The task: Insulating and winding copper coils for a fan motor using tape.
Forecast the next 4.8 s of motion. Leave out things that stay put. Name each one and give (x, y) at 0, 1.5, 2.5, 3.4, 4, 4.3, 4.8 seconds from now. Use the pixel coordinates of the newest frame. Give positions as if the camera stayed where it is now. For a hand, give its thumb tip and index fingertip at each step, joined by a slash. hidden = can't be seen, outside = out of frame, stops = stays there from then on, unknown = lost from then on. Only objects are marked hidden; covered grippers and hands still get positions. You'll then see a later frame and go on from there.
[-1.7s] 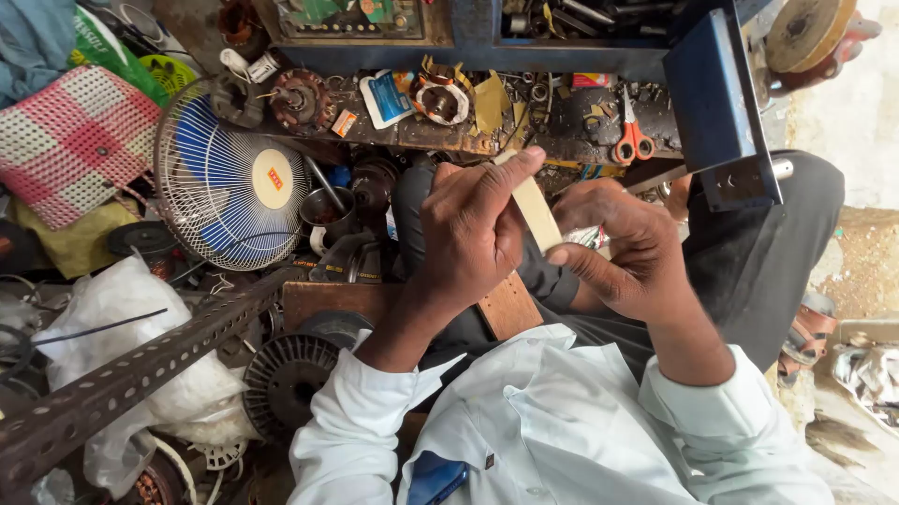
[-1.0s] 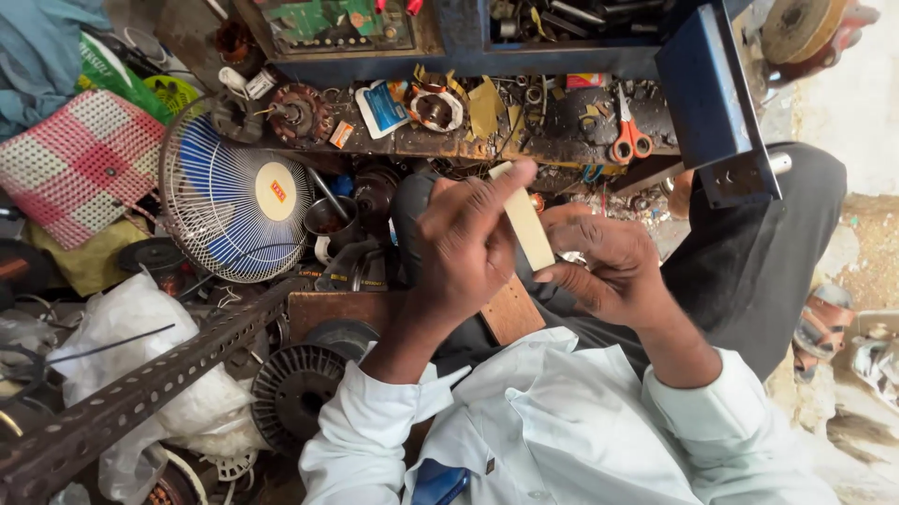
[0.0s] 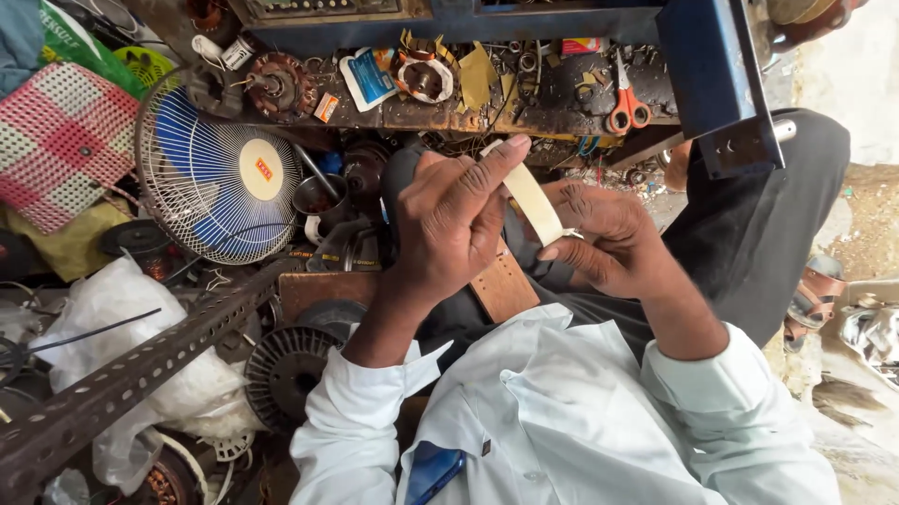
roll of masking tape: (528, 196) (520, 200) (524, 214) (522, 194) (527, 207) (522, 204) (517, 215)
left hand: (504, 180)/(518, 136) (491, 182)/(495, 138) (508, 195)/(508, 149) (497, 195)/(519, 154) (499, 190)/(513, 145) (494, 196)/(508, 149) (493, 201)/(494, 155)
right hand: (540, 263)/(532, 237) (538, 259)/(531, 236) (541, 273)/(529, 249) (546, 256)/(529, 227) (535, 269)/(557, 213) (529, 262)/(551, 226) (537, 263)/(565, 214)

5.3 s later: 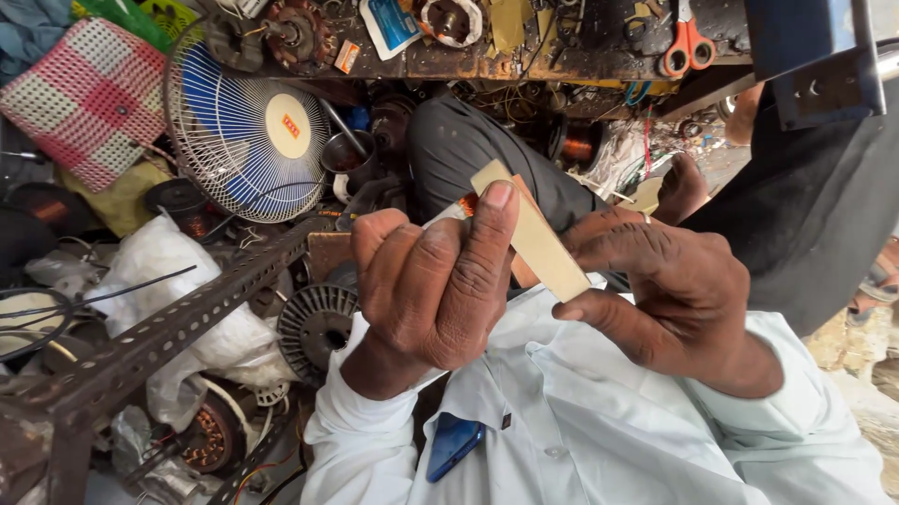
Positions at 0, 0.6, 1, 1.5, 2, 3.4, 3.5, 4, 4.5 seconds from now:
roll of masking tape: (531, 234) (555, 181) (546, 204) (551, 266) (550, 269) (520, 247) (523, 249) (527, 229) (531, 224)
copper wire coil: (464, 208) (489, 257) (511, 305) (486, 321) (481, 313) hidden hidden (494, 265) hidden
left hand: (494, 212)/(495, 186) (471, 241)/(467, 211) (505, 262)/(505, 236) (516, 291)/(522, 270) (517, 286)/(536, 270) (538, 292)/(543, 215) (538, 297)/(546, 222) (493, 244)/(498, 180) (517, 233)/(515, 177)
right hand: (563, 317)/(574, 262) (566, 265)/(579, 223) (568, 265)/(612, 224) (589, 297)/(575, 260) (583, 303)/(568, 263) (588, 296)/(574, 273) (591, 304)/(573, 278) (581, 269)/(566, 260) (582, 253)/(570, 246)

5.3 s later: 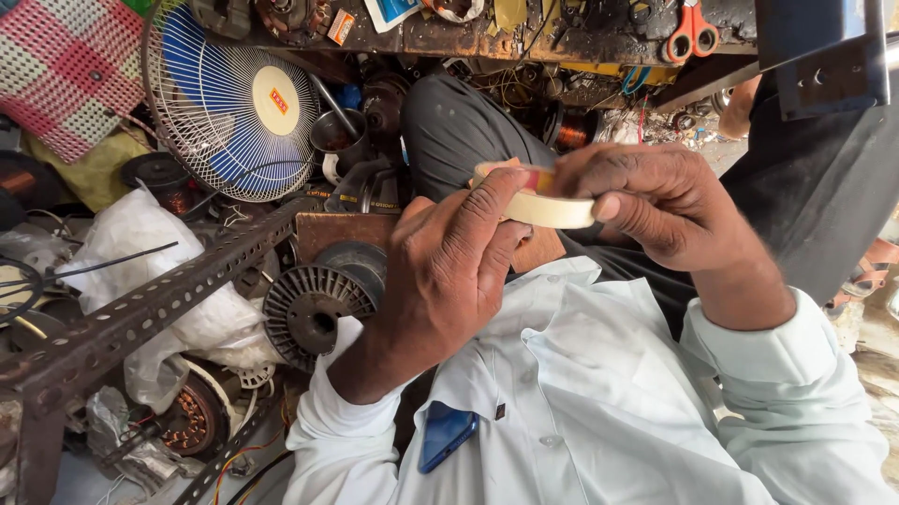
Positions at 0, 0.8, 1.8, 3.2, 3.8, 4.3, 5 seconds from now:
roll of masking tape: (535, 196) (502, 179) (520, 181) (559, 227) (558, 225) (574, 211) (578, 175)
left hand: (524, 226)/(516, 165) (516, 217)/(547, 215) (513, 205)/(543, 225) (523, 253)/(515, 215) (532, 261)/(521, 209) (537, 243)/(524, 200) (564, 234)/(539, 205)
right hand: (600, 218)/(577, 213) (586, 179)/(539, 149) (558, 238)/(559, 218) (615, 247)/(618, 217) (620, 260)/(631, 223) (634, 233)/(615, 178) (648, 201)/(634, 84)

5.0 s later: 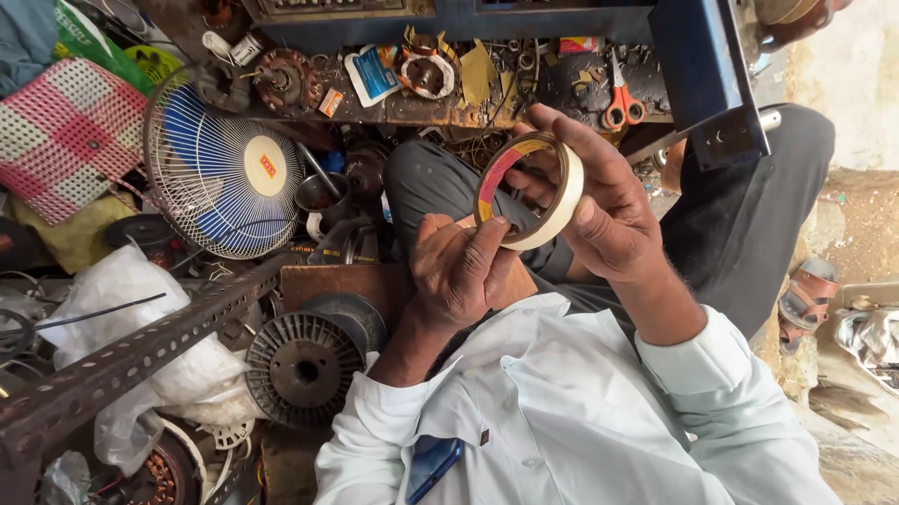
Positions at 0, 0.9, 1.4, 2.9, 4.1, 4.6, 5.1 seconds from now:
roll of masking tape: (528, 191) (520, 191) (527, 192) (522, 259) (497, 247) (490, 255) (475, 241)
left hand: (524, 244)/(500, 218) (518, 238)/(503, 218) (515, 243)/(489, 195) (499, 257)/(502, 233) (486, 252)/(479, 223) (474, 247)/(471, 223) (453, 227)/(457, 215)
right hand: (583, 205)/(562, 118) (551, 228)/(565, 158) (531, 232)/(571, 188) (541, 298)/(544, 254) (542, 255)/(517, 231) (534, 266)/(527, 221) (550, 260)/(541, 252)

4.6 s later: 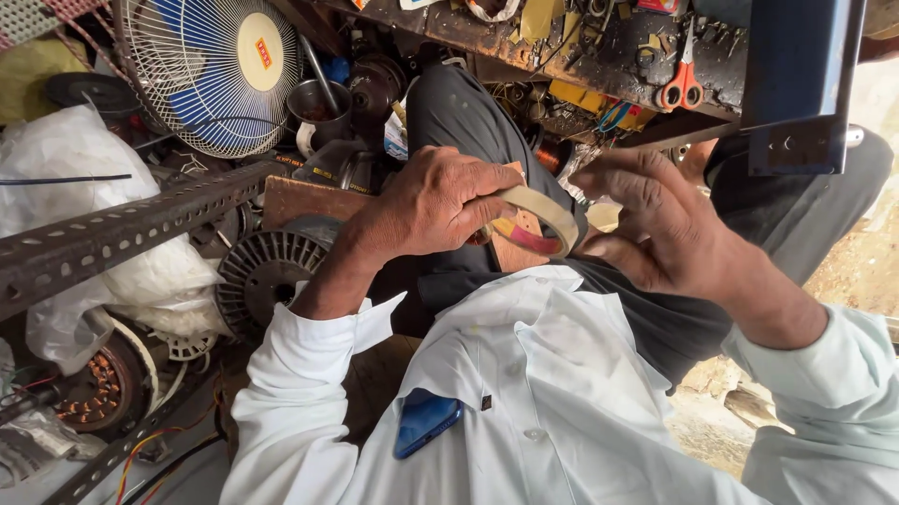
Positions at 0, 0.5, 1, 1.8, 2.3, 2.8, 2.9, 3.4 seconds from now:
roll of masking tape: (528, 220) (504, 200) (463, 166) (478, 177) (471, 176) (472, 164) (476, 161) (468, 153)
copper wire coil: hidden (452, 217) (416, 196) (432, 195) (420, 198) (419, 189) (423, 187) (425, 192)
strip of masking tape: hidden (567, 224) (531, 223) (530, 231) (533, 226) (497, 213) (491, 203) hidden
left hand: (513, 209)/(515, 180) (484, 180)/(489, 168) (431, 151)/(433, 130) (449, 168)/(453, 134) (432, 170)/(433, 134) (430, 160)/(434, 116) (436, 158)/(437, 115) (432, 142)/(432, 120)
right hand: (579, 243)/(590, 192) (592, 239)/(590, 230) (592, 259)/(564, 243) (532, 214)/(520, 232) (534, 220)/(520, 215) (560, 191)/(530, 157) (547, 191)/(512, 161) (511, 203)/(509, 190)

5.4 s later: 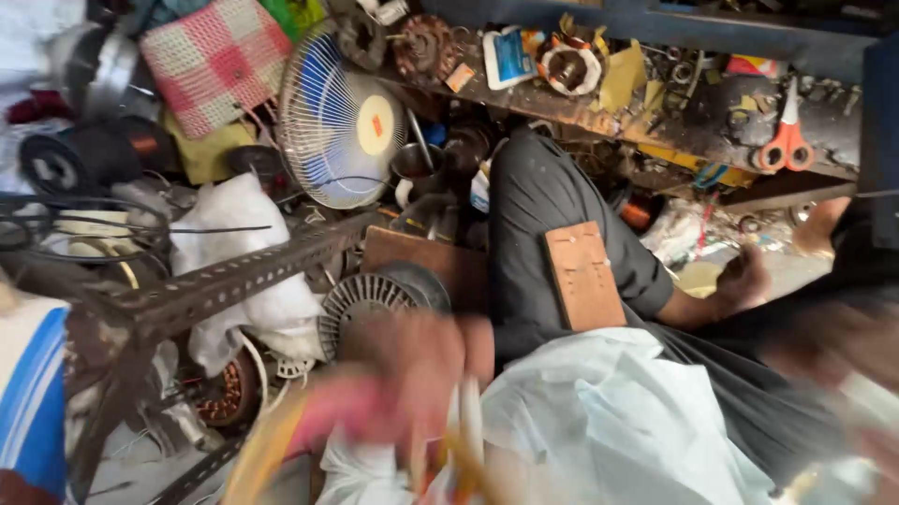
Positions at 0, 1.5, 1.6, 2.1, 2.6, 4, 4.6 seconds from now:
roll of masking tape: (302, 435) (682, 106) (682, 106) (682, 106) (682, 106) hidden hidden
copper wire coil: (452, 456) (564, 205) (562, 212) (555, 219) (547, 226) (543, 321) (569, 301)
strip of masking tape: hidden (588, 186) (586, 191) (564, 235) (592, 200) (587, 271) (594, 265)
left hand: (428, 331)/(447, 324) (557, 198)/(560, 189) (563, 212)/(563, 199) (563, 225)/(561, 216) (556, 220)/(539, 215) (551, 272)/(568, 242) (561, 249)/(585, 255)
right hand: (819, 398)/(775, 321) (593, 203)/(590, 187) (599, 203)/(590, 191) (574, 231)/(583, 221) (622, 205)/(636, 193) (557, 258)/(607, 248) (557, 272)/(600, 237)

